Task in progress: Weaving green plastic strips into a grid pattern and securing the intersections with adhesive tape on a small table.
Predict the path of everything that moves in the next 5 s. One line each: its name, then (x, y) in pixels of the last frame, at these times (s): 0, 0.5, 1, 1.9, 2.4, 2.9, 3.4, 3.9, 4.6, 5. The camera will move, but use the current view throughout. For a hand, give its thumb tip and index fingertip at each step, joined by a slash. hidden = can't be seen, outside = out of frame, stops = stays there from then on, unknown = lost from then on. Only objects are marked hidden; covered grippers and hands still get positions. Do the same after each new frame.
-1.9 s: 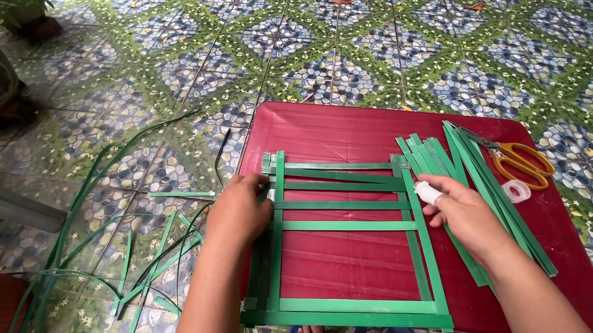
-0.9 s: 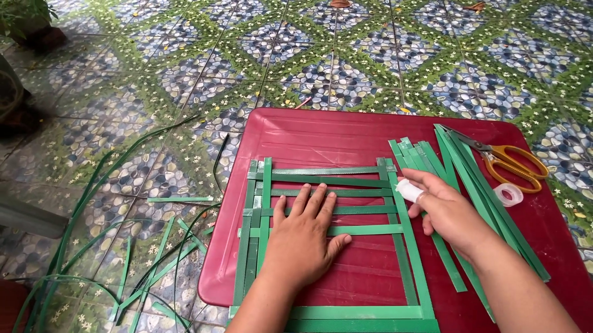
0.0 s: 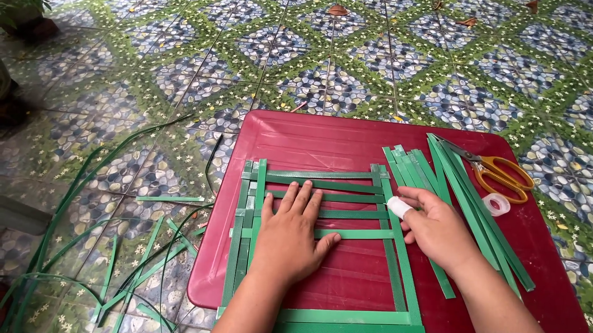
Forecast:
left hand: (340, 233)/(319, 191) (341, 229)/(324, 188) (351, 226)/(327, 185) (377, 225)/(363, 189) (374, 223)/(365, 187) (374, 223)/(367, 188) (327, 236)/(313, 194) (263, 199)/(244, 171) (270, 212)/(250, 174) (268, 219)/(243, 175)
right hand: (403, 210)/(396, 191) (405, 223)/(400, 198) (391, 233)/(395, 207) (386, 233)/(394, 205) (390, 231)/(393, 206) (393, 231)/(395, 206) (394, 231)/(397, 205) (394, 224)/(401, 196) (395, 227)/(400, 197) (394, 230)/(400, 197)

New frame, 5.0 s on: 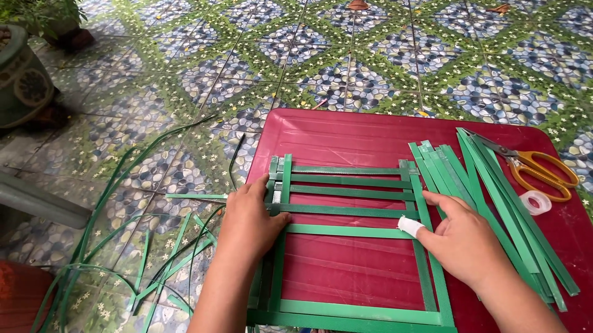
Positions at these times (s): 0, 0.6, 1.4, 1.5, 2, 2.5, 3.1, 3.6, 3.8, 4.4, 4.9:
left hand: (289, 217)/(263, 173) (289, 217)/(264, 173) (290, 216)/(265, 172) (290, 216)/(264, 173) (289, 215)/(266, 174) (289, 214)/(267, 176) (290, 214)/(267, 176) (288, 209)/(265, 174) (288, 209)/(265, 175) (288, 208)/(266, 174) (300, 213)/(284, 175)
right hand: (418, 229)/(424, 195) (415, 228)/(423, 194) (412, 228)/(418, 205) (412, 228)/(418, 205) (425, 232)/(421, 208) (425, 231)/(419, 206) (445, 214)/(440, 201) (466, 204)/(451, 191) (455, 210)/(437, 195) (442, 223)/(420, 216) (442, 218)/(444, 247)

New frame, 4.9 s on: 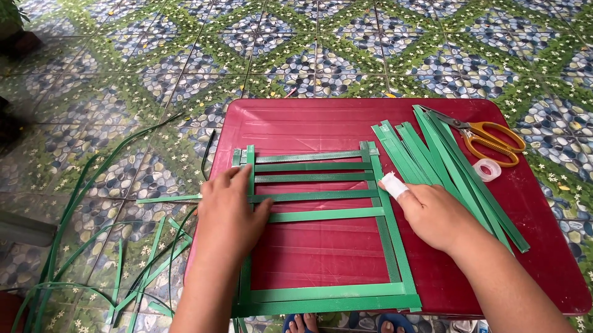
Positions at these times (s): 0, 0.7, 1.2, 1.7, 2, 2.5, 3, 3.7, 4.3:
left hand: (269, 205)/(250, 168) (345, 241)/(344, 206) (344, 241)/(341, 209) (345, 241)/(339, 211) (344, 241)/(339, 210) (344, 241)/(339, 210) (369, 260)/(368, 219) (416, 319)/(411, 254) (401, 293)/(398, 269)
right hand: (407, 196)/(410, 223) (408, 190)/(382, 198) (405, 182)/(379, 184) (383, 152)/(363, 162) (384, 156)/(366, 169) (387, 181)/(377, 221) (398, 183)/(429, 236) (409, 192)/(433, 234) (427, 164)/(415, 199)

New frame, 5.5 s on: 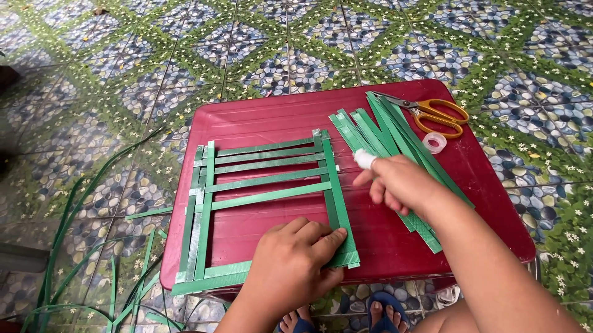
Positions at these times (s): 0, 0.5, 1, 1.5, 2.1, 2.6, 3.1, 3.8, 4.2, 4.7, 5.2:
right hand: (367, 157)/(355, 188) (362, 171)/(333, 197) (355, 166)/(326, 187) (360, 167)/(329, 191) (359, 169)/(331, 192) (355, 167)/(332, 194) (353, 169)/(333, 197) (354, 172)/(335, 200) (357, 173)/(340, 198) (356, 176)/(345, 201) (358, 175)/(346, 200)

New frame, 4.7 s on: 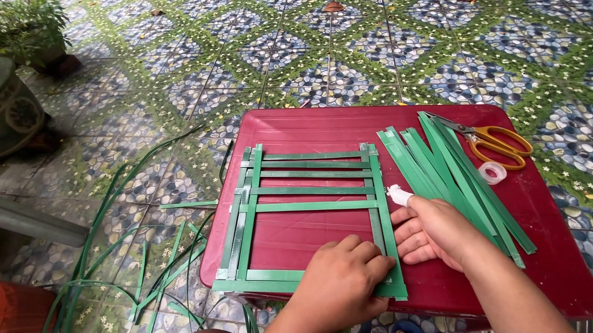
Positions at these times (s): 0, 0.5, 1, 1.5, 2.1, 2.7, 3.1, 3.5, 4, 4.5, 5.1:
right hand: (406, 199)/(390, 222) (408, 198)/(391, 221) (404, 196)/(392, 220) (394, 219)/(391, 230) (397, 220)/(393, 230) (399, 221)/(390, 228) (395, 221)/(390, 229) (393, 219)/(390, 229) (393, 216)/(392, 226) (393, 215)/(401, 227) (416, 207)/(416, 225)

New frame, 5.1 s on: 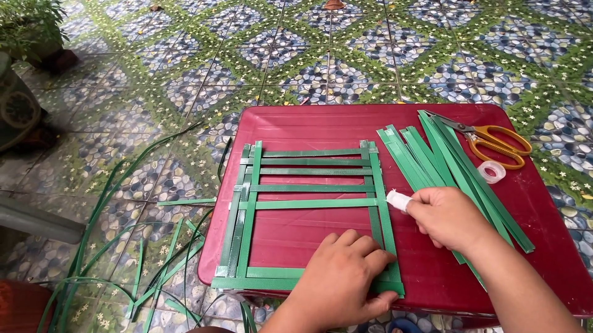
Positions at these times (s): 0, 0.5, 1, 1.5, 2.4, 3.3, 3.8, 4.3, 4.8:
left hand: (396, 298)/(390, 260) (395, 296)/(391, 260) (394, 297)/(390, 261) (396, 296)/(393, 258) (395, 300)/(393, 256) (395, 304)/(393, 256) (394, 304)/(388, 255) (392, 304)/(392, 263) (388, 294)/(381, 269)
right hand: (415, 207)/(416, 224) (413, 204)/(412, 220) (412, 196)/(409, 211) (410, 194)/(398, 190) (391, 195)/(379, 211) (396, 206)/(378, 216) (393, 206)/(377, 218) (393, 200)/(380, 213) (396, 200)/(382, 208)

